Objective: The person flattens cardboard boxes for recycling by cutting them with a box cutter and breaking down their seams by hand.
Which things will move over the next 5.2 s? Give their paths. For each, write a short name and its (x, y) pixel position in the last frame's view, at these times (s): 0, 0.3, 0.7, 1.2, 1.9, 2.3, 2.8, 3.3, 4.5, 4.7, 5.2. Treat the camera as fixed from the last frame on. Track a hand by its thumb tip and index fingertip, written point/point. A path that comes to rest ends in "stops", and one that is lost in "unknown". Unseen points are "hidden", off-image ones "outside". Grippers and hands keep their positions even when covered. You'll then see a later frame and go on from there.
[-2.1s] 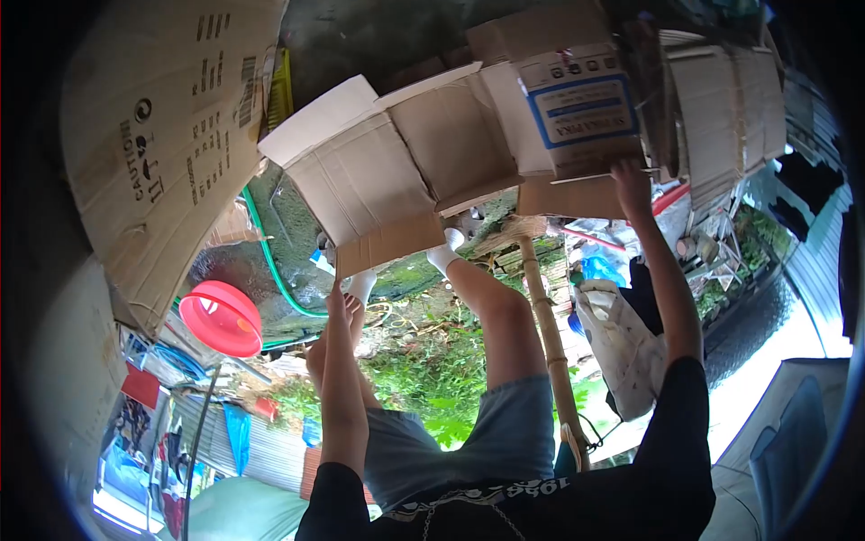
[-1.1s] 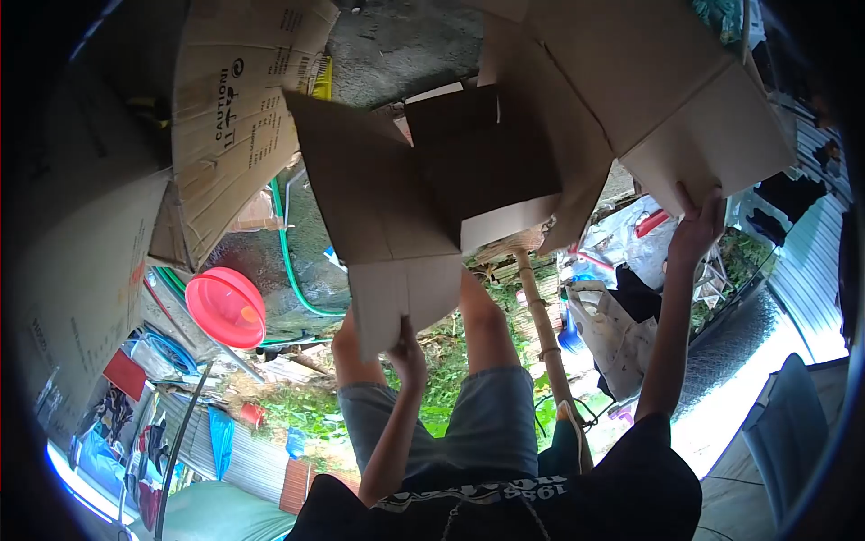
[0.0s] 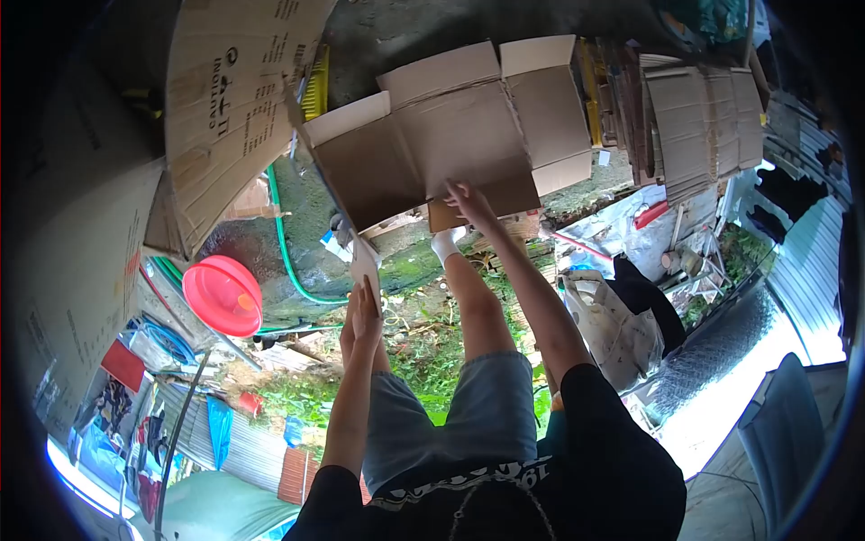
SV PIKA PIKA cardboard box: (432, 142) (407, 157) (379, 174) hidden hidden outside (233, 437) (245, 439) (257, 470) (276, 464) (274, 376)
gray-blue plastic packing strap: hidden hidden hidden hidden hidden hidden (92, 305) (135, 120) (78, 257) (140, 214) (190, 315)
right hand: (444, 184)/(450, 189) (344, 219)/(356, 206) (411, 213)/(439, 213) unknown

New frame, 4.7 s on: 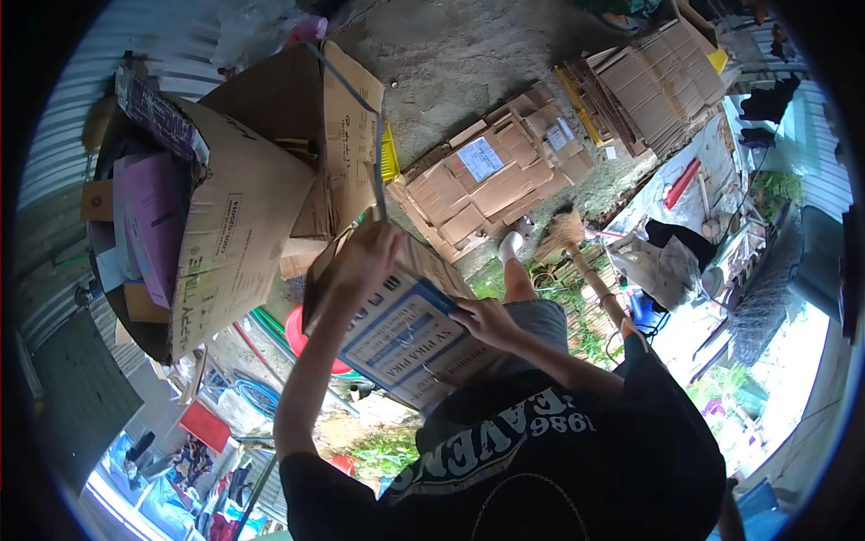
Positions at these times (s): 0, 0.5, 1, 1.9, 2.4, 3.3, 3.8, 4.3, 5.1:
SV PIKA PIKA cardboard box: (406, 322) (405, 278) (403, 193) (378, 208) (388, 218) (361, 267) hidden hidden (369, 264)
gray-blue plastic packing strap: (378, 135) (365, 215) (375, 185) (292, 273) (335, 241) (334, 263) hidden hidden (347, 250)
left hand: (397, 238)/(394, 238) (361, 255)/(358, 258) (378, 224)/(378, 233) (271, 279)/(251, 290) (312, 272)/(297, 272) (321, 311)/(314, 307) unknown
right hand: (450, 321)/(448, 311) (434, 326)/(435, 311) (458, 265)/(454, 224) (491, 256)/(481, 236) (455, 254)/(458, 245) (322, 233)/(329, 223) unknown

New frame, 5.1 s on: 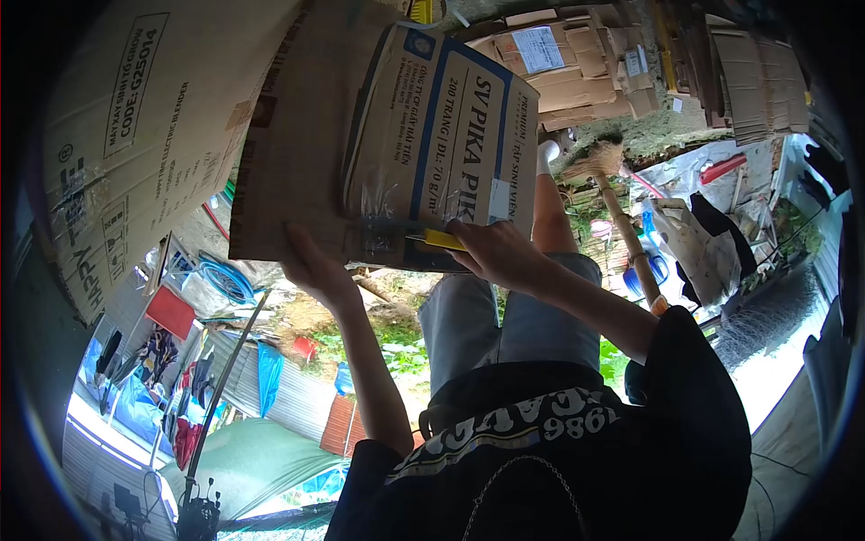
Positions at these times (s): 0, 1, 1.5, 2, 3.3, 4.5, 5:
SV PIKA PIKA cardboard box: (392, 149) (404, 130) (406, 133) (405, 140) (369, 170) (773, 164) (808, 338)
yellow box cutter: (439, 239) (345, 160) (356, 168) (620, 212) outside hidden hidden
gray-blue plastic packing strap: (358, 122) (367, 74) (360, 18) (534, 231) hidden hidden hidden
left hand: (292, 227)/(275, 217) (288, 218)/(274, 208) (302, 212)/(287, 203) (290, 204)/(266, 199) (271, 229)/(262, 211) (703, 522)/(680, 423) (696, 529)/(741, 503)
right hand: (457, 255)/(456, 233) (343, 217)/(360, 198) (352, 212)/(366, 204) (612, 222)/(607, 225) outside unknown

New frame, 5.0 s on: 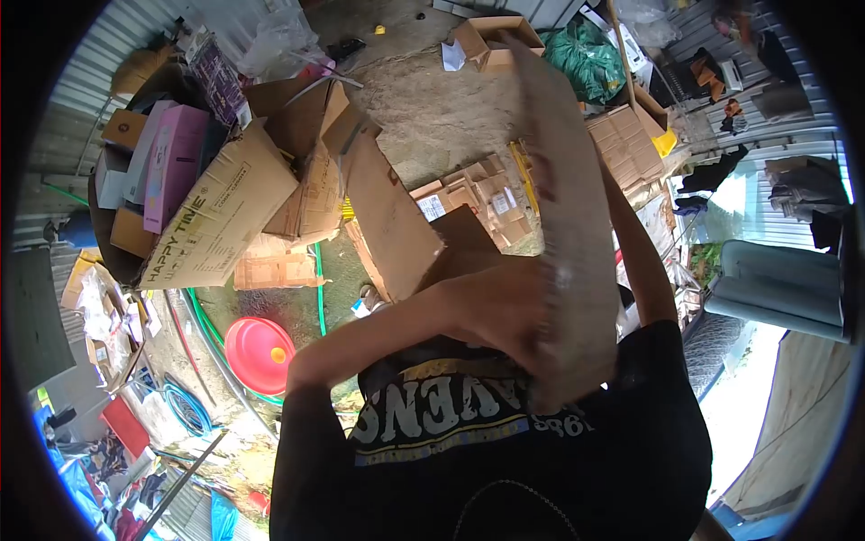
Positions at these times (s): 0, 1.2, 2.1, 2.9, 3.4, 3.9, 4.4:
SV PIKA PIKA cardboard box: (520, 230) (463, 248) (434, 244) (357, 188) (419, 177) (414, 242) (455, 209)
left hand: (525, 358)/(555, 323) (389, 298)/(408, 280) (342, 317)/(327, 317) (296, 243)/(284, 226) (352, 186)/(343, 172) (353, 238)/(355, 223) (374, 248)/(376, 238)
right hand: (574, 121)/(555, 119) (525, 163)/(522, 169) (466, 219)/(451, 191) (451, 264)/(439, 280) (503, 253)/(490, 243) (496, 275)/(496, 270) (532, 259)/(534, 256)

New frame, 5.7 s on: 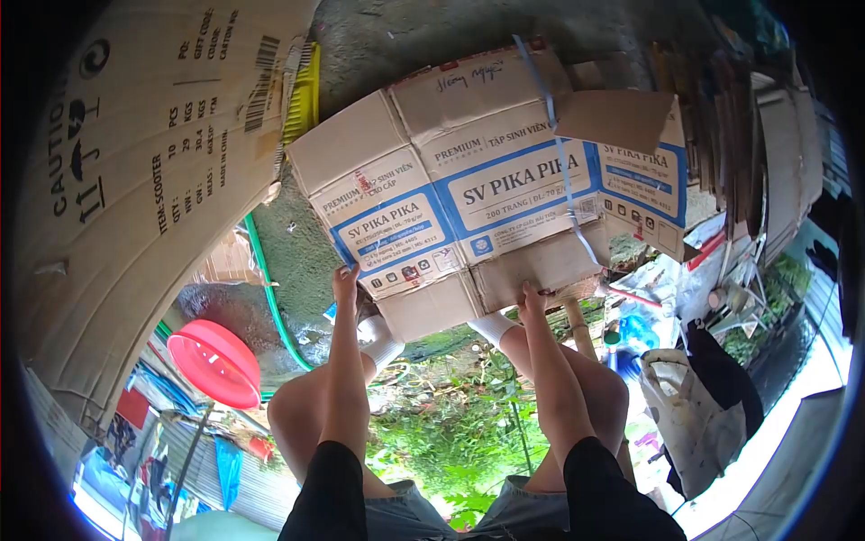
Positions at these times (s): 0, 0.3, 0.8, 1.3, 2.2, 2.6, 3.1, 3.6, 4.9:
left hand: (362, 264)/(352, 265) (366, 266)/(356, 265) (370, 319)/(355, 306) (605, 418)/(586, 403) (258, 392)/(265, 380) unknown
right hand: (524, 280)/(534, 279) (530, 269)/(537, 266) (532, 308)/(543, 306) (658, 418)/(652, 416) (628, 457)/(616, 455) (668, 476)/(653, 470) unknown

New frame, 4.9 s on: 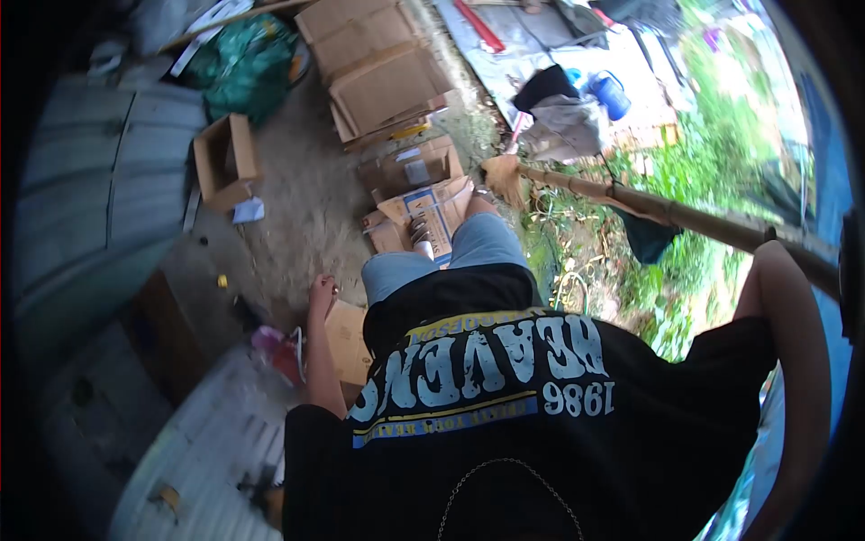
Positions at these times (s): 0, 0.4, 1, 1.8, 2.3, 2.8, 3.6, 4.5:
SV PIKA PIKA cardboard box: (422, 214) (422, 214) (427, 229) (410, 224) (414, 234) (415, 242) stops
left hand: (333, 278)/(335, 278) (419, 361)/(419, 363) (450, 254)/(448, 252) (384, 176)/(374, 172) (333, 326)/(328, 329) (353, 407)/(357, 412) (350, 417)/(353, 424) (371, 235)/(361, 241)

